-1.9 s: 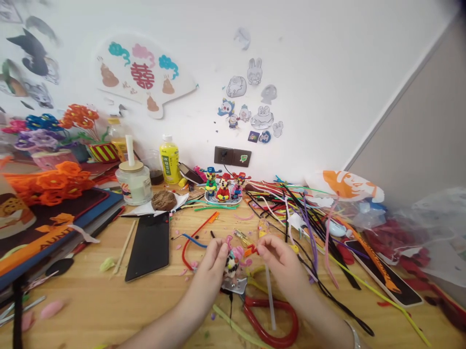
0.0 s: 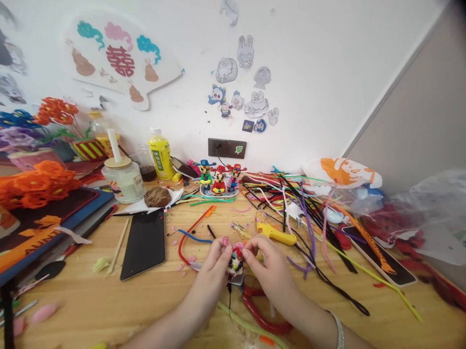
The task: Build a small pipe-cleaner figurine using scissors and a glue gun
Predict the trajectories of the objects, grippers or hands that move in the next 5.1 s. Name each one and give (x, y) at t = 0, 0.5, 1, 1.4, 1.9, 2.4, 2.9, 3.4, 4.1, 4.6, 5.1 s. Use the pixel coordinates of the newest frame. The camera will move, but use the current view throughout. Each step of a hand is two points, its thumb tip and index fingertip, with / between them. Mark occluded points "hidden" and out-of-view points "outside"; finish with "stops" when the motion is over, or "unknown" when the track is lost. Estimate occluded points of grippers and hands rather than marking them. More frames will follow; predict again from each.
small pipe-cleaner figurine with pink and red hat: (236, 259) (239, 259) (240, 260) (240, 261) (240, 259) (240, 259) (228, 233) (217, 223) (211, 219) (224, 232) (221, 231)
yellow lighter with metal top: (241, 231) (241, 231) (241, 231) (241, 231) (241, 231) (241, 231) (241, 231) (241, 231) (243, 232) (242, 230) (258, 228)
left hand: (234, 244)/(232, 250) (242, 246)/(234, 251) (241, 245)/(236, 249) (242, 247)/(237, 250) (239, 246)/(238, 249) (240, 247)/(238, 248) (229, 235)/(223, 223) (215, 227)/(213, 219) (210, 226)/(206, 219) (219, 229)/(221, 221) (218, 227)/(220, 223)
right hand: (245, 250)/(246, 256) (247, 248)/(247, 256) (246, 249)/(247, 249) (245, 250)/(247, 248) (248, 248)/(249, 246) (248, 246)/(248, 246) (259, 238)/(254, 239) (258, 246)/(251, 248) (249, 241)/(242, 227) (253, 236)/(243, 230) (254, 235)/(253, 236)

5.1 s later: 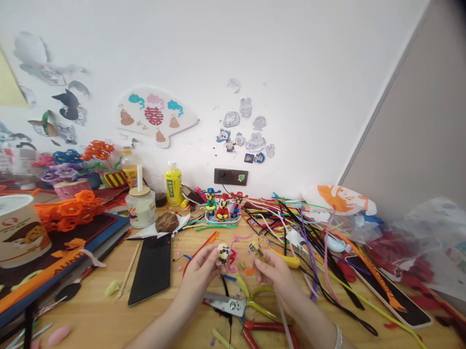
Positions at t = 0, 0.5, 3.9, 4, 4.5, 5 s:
small pipe-cleaner figurine with pink and red hat: (225, 255) (229, 259) (229, 252) (227, 249) (235, 270) (239, 277)
yellow lighter with metal top: (258, 253) (260, 248) hidden (314, 316) (263, 277) (261, 281)
left hand: (222, 250)/(224, 247) (228, 258)/(228, 251) (227, 250)/(225, 246) (225, 250)/(223, 246) (234, 269)/(232, 262) (239, 273)/(237, 266)
right hand: (254, 260)/(254, 262) (261, 255)/(258, 251) unknown

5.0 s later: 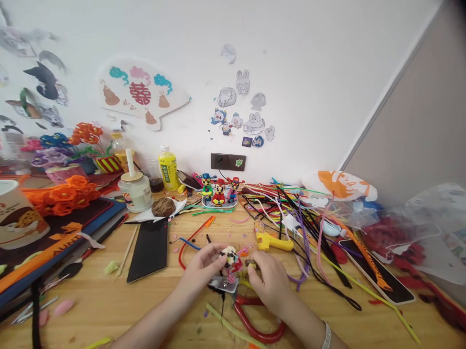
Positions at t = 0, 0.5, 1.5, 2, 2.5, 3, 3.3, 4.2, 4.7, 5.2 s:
yellow lighter with metal top: (251, 265) (251, 263) (250, 265) (247, 265) (248, 265) (246, 270) (247, 276) (248, 269) (249, 264) hidden
right hand: (252, 267)/(251, 271) (251, 266)/(252, 271) (248, 268)/(251, 271) (246, 268)/(249, 268) (239, 269)/(248, 264) (239, 275)/(241, 262) (239, 277)/(240, 260) (243, 271)/(242, 253) (252, 262)/(248, 256) (293, 238)/(286, 230)

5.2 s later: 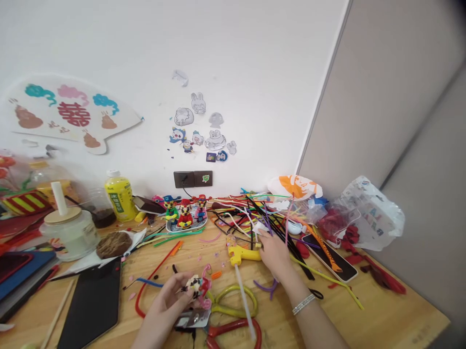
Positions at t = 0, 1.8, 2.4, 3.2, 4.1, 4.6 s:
yellow lighter with metal top: hidden hidden (231, 288) (228, 287) (227, 285) (218, 296)
white piece of paper: (260, 229) (251, 231) (251, 241) stops
right hand: (265, 247)/(258, 240) (264, 247)/(251, 233) (218, 287)/(213, 276) (222, 291)/(218, 280) (221, 293)/(219, 278) (214, 304)/(216, 295)

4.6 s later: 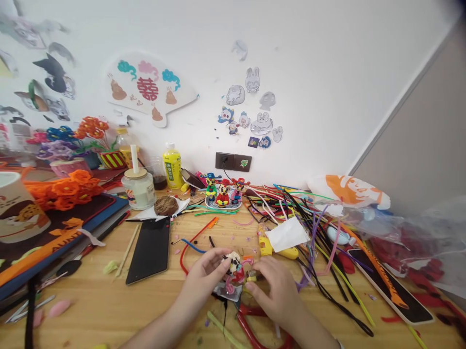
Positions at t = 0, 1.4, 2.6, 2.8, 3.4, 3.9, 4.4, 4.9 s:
yellow lighter with metal top: (252, 276) (255, 276) (254, 273) (255, 274) (255, 272) (258, 270) stops
left hand: (234, 259)/(232, 254) (234, 258)/(232, 254) (235, 261)/(232, 256) (235, 261)/(233, 256) (241, 274)/(238, 262) (241, 273)/(236, 260) (241, 273)/(236, 261) (242, 278)/(237, 255)
right hand: (248, 282)/(249, 274) (253, 277)/(253, 279) (250, 275)/(253, 276) (249, 276)/(251, 275) (251, 275)/(251, 272) (256, 273)/(255, 274) (258, 270)/(255, 272) (257, 269)/(257, 270)

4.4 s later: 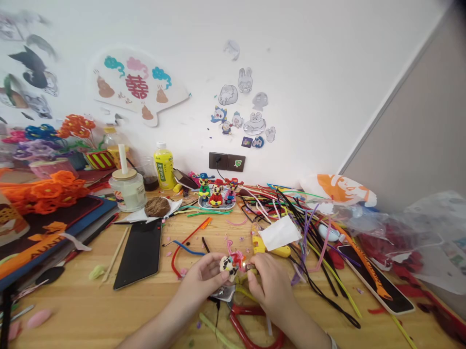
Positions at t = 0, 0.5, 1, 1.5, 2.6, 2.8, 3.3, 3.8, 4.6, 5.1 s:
small pipe-cleaner figurine with pink and red hat: (231, 266) (230, 266) (228, 268) (234, 273) (234, 272) (233, 272) (234, 274) (233, 274) (229, 276) (229, 276)
left hand: (233, 273)/(228, 262) (234, 279)/(230, 255) (233, 287)/(227, 253) (238, 290)/(233, 265) stops
right hand: (251, 270)/(248, 272) (249, 269)/(250, 270) (244, 273)/(245, 276) (245, 274)/(244, 273) (250, 275)/(248, 273) (249, 275)/(248, 273) (248, 275)/(247, 272) (248, 273)/(248, 271) (248, 279)/(248, 279) (246, 279)/(246, 279)

